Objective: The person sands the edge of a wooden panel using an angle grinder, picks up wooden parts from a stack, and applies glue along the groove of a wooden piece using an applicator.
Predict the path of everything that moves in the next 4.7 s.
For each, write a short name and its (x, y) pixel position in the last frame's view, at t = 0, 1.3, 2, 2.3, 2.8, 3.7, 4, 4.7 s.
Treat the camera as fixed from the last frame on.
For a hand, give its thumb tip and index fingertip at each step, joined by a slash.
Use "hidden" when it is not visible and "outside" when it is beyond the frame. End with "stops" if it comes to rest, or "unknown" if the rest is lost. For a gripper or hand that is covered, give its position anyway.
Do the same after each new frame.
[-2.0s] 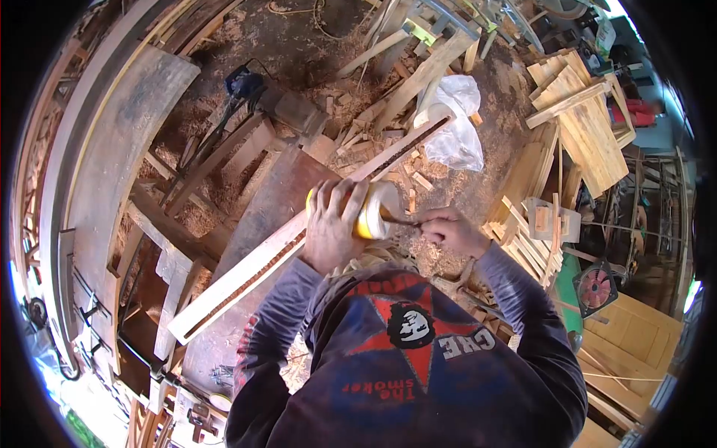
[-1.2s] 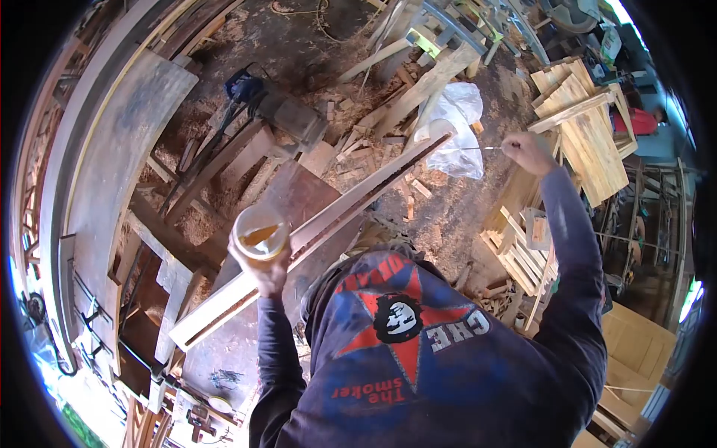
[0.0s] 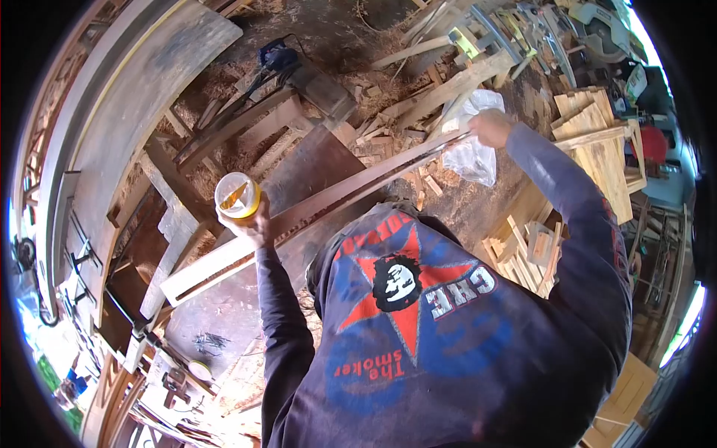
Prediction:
yellow and white glue jar: (239, 198) (244, 197) (242, 198) (267, 195) (356, 167) (265, 267) (247, 260) (232, 242)
thin glue applicator stick: (462, 137) (486, 136) (485, 137) (484, 138) (428, 180) (313, 239) (292, 224) (440, 187)
left hand: (264, 194)/(222, 198) (267, 199)/(225, 195) (266, 198)/(226, 196) (291, 202)/(247, 183) (358, 192)/(335, 141) (290, 282)/(243, 255) (271, 273)/(220, 252) (258, 244)/(214, 235)
right hand: (481, 132)/(482, 132) (504, 138)/(502, 135) (479, 149)/(478, 142) (515, 148)/(511, 144) (499, 212)/(497, 191) (322, 233)/(329, 231) (337, 227)/(339, 225) (466, 197)/(469, 193)

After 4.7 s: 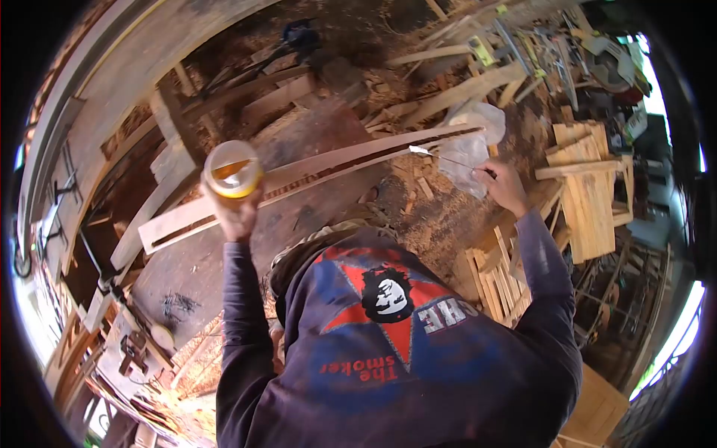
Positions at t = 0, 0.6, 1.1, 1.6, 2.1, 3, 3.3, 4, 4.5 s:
yellow and white glue jar: (234, 175) (200, 172) (198, 166) (197, 169) (197, 168) (198, 173) (198, 175) (200, 177) (275, 168)
thin glue applicator stick: (450, 160) (437, 144) (437, 136) (472, 128) (409, 145) (486, 130) (460, 129) (402, 144) (338, 152)
left hand: (261, 183)/(217, 165) (227, 166)/(182, 174) (222, 163)/(178, 170) (222, 168)/(177, 174) (224, 166)/(180, 173) (224, 171)/(180, 176) (224, 171)/(180, 177) (226, 174)/(182, 180) (289, 185)/(245, 147)
right hand: (474, 172)/(476, 171) (464, 147)/(468, 147) (462, 134)/(463, 136) (489, 125)/(489, 126) (434, 139)/(437, 143) (502, 129)/(502, 131) (478, 121)/(476, 123) (426, 128)/(424, 133) (416, 149)/(408, 135)

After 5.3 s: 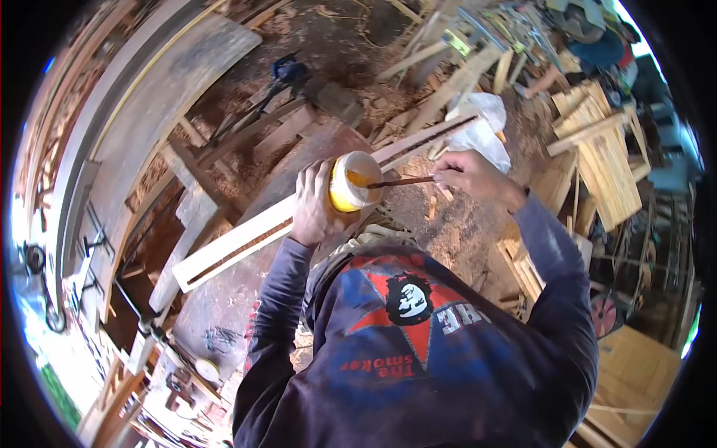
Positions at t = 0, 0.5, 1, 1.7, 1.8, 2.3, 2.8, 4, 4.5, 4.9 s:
yellow and white glue jar: (353, 183) (330, 188) (266, 269) (219, 328) (216, 333) (220, 329) (228, 314) (231, 289) (190, 302) (199, 342)
thin glue applicator stick: (403, 181) (393, 163) (377, 171) (302, 218) (296, 218) (334, 194) (425, 142) (245, 285) (216, 261) (236, 252)
left hand: (354, 211)/(333, 159) (345, 204)/(306, 178) (291, 264)/(248, 275) (237, 325)/(206, 331) (233, 331)/(203, 337) (237, 327)/(208, 333) (248, 313)/(215, 316) (252, 301)/(201, 280) (208, 307)/(175, 306) (209, 336)/(192, 348)
right hand: (434, 182)/(433, 183) (428, 165)/(428, 166) (401, 161)/(403, 159) (318, 205)/(323, 201) (310, 204)/(317, 201) (358, 185)/(363, 185) (440, 137)/(443, 138) (247, 280)/(254, 270) (229, 255)/(239, 249) (243, 243)/(250, 237)

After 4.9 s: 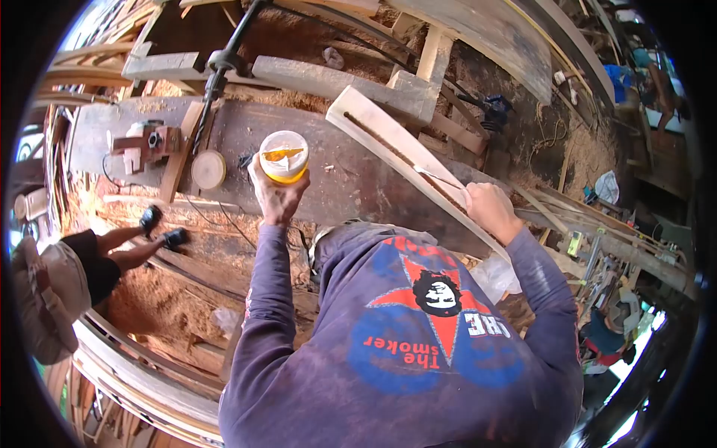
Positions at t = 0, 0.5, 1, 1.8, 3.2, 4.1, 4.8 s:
yellow and white glue jar: (285, 159) (257, 230) (239, 253) (239, 259) (392, 194) (418, 190) (331, 209)
thin glue applicator stick: (444, 181) (361, 119) (351, 135) hidden (445, 200) (480, 216) (484, 225)
left hand: (306, 172)/(266, 151) (282, 235)/(239, 226) (261, 255)/(221, 252) (261, 259)/(222, 258) (394, 222)/(374, 171) (407, 211)/(411, 164) (343, 226)/(314, 195)
right hand: (467, 193)/(470, 196) (374, 112)/(387, 110) (368, 126)/(374, 124) (393, 156)/(400, 156) (477, 205)/(476, 202) (507, 238)/(507, 232) (498, 233)/(499, 233)

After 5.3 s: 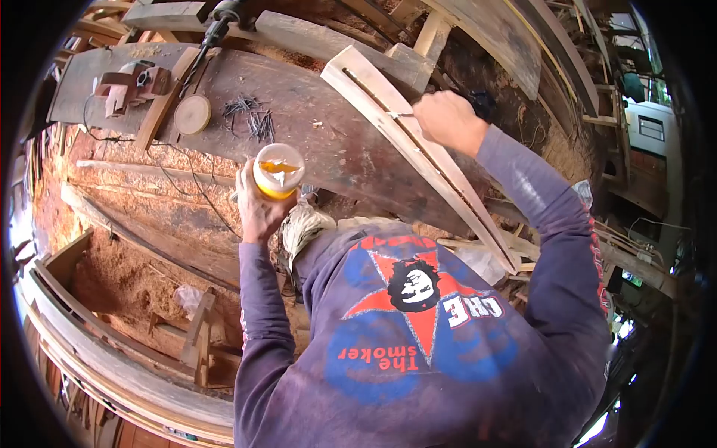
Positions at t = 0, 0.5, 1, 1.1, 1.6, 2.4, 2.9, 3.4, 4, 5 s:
yellow and white glue jar: (278, 172) (252, 203) (294, 242) (291, 245) (284, 266) (279, 245) (277, 229) (346, 189) (390, 165) (350, 126)
thin glue applicator stick: (403, 115) (417, 136) (396, 114) (375, 95) (397, 113) (358, 87) (425, 144) (469, 190) (500, 229) (463, 205)
left hand: (291, 190)/(256, 157) (268, 218)/(229, 194) (314, 253)/(268, 236) (313, 254)/(266, 242) (306, 268)/(262, 267) (301, 251)/(255, 243) (297, 239)/(253, 225) (360, 213)/(330, 171) (392, 193)/(382, 141) (356, 151)/(345, 108)
right hand: (428, 119)/(434, 121) (435, 142)/(441, 143) (413, 106)/(419, 104) (395, 90)/(399, 87) (413, 112)/(418, 107) (374, 83)/(375, 79) (451, 170)/(457, 168) (482, 205)/(486, 203) (507, 240)/(508, 239) (473, 232)/(473, 229)

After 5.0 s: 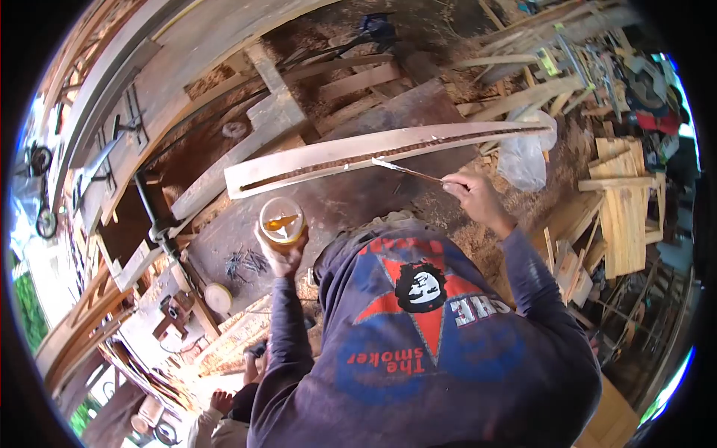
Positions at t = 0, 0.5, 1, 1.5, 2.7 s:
thin glue applicator stick: (417, 174) (415, 130) (446, 127) (447, 134) (463, 131)
left hand: (305, 231)/(267, 218) (342, 245)/(340, 245) (374, 173)/(362, 157) (381, 170)/(369, 163) (337, 193)/(327, 172)
right hand: (448, 187)/(448, 181) (444, 147)/(444, 141) (473, 147)/(471, 145) (476, 152)/(475, 150) (485, 155)/(482, 151)

